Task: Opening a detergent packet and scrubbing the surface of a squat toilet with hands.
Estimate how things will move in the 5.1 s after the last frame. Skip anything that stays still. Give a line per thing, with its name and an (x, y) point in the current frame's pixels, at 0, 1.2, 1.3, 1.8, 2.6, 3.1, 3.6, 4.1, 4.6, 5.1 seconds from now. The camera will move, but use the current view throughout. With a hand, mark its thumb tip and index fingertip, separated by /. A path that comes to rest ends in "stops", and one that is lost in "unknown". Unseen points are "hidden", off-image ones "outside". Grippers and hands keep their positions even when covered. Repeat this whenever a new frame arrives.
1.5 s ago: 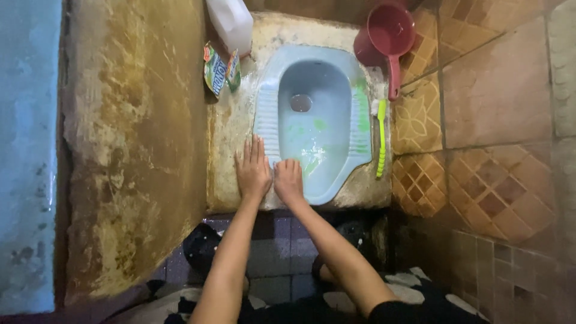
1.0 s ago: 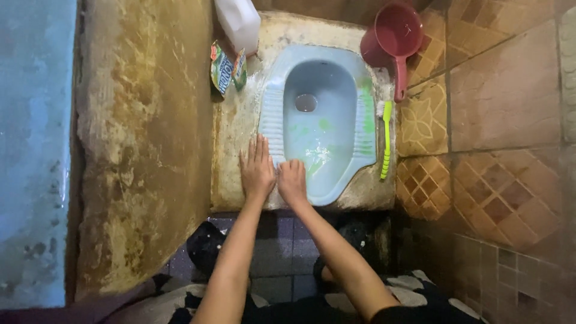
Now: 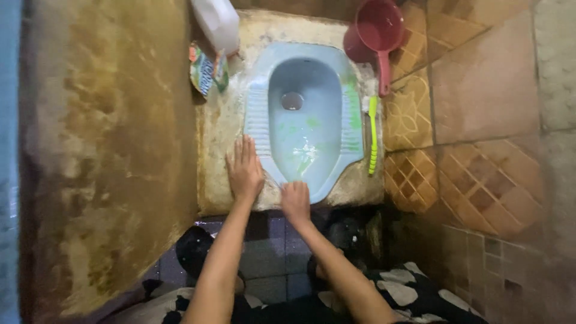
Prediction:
small dark scouring pad: hidden hidden (333, 187) (340, 177) (351, 161) (352, 160) hidden hidden hidden (349, 155)
left hand: (257, 157)/(253, 139) (288, 170)/(284, 151) stops
right hand: (283, 187)/(287, 192) (343, 169)/(344, 173) (330, 183)/(331, 188) (341, 170)/(343, 175) (346, 158)/(349, 163) (347, 159)/(351, 165) (336, 172)/(339, 178) (334, 174)/(336, 180) (349, 160)/(351, 166) (345, 150)/(349, 156)

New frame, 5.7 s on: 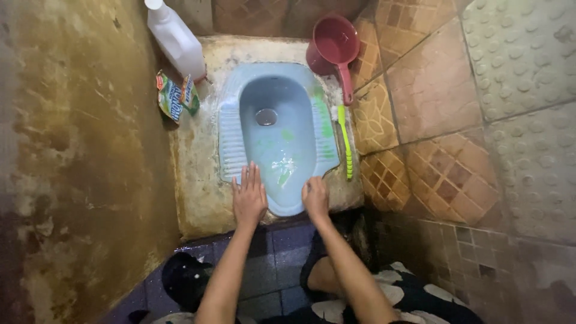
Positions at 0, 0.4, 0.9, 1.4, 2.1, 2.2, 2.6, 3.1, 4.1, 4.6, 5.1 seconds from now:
small dark scouring pad: (309, 186) hidden hidden hidden hidden hidden hidden hidden (282, 208) (287, 211) (283, 209)
left hand: (263, 185)/(258, 166) (263, 185)/(258, 167) (263, 187)/(259, 169) (263, 186)/(259, 169) (263, 186)/(259, 168) (263, 186)/(258, 168) (263, 187)/(259, 169) (262, 188)/(257, 170) (258, 193)/(254, 175) (257, 193)/(253, 175) (250, 191)/(239, 175)
right hand: (307, 184)/(308, 187) (307, 182)/(308, 187) (315, 164)/(316, 167) (312, 173)/(312, 176) (314, 161)/(317, 164) (314, 167)/(315, 170) (313, 169)/(314, 172) (301, 190)/(302, 194) (275, 206)/(280, 208) (281, 210)/(288, 212) (278, 206)/(284, 210)

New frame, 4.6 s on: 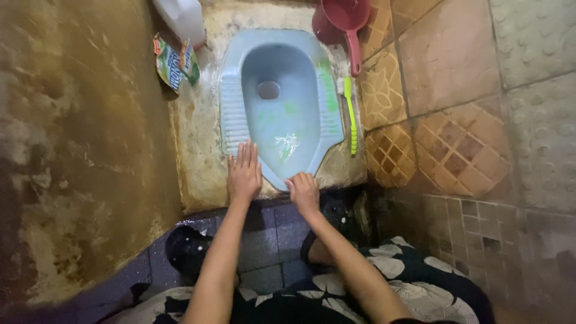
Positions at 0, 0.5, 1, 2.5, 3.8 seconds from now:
small dark scouring pad: (291, 183) (286, 180) (274, 170) (277, 182) (263, 169)
left hand: (260, 163)/(257, 144) (253, 161)/(242, 144) (252, 162)/(244, 145) (249, 164)/(242, 147) (243, 168)/(234, 148)
right hand: (285, 181)/(292, 184) (282, 177)/(288, 182) (272, 168)/(277, 172) (270, 182)/(277, 184) (258, 167)/(264, 171)

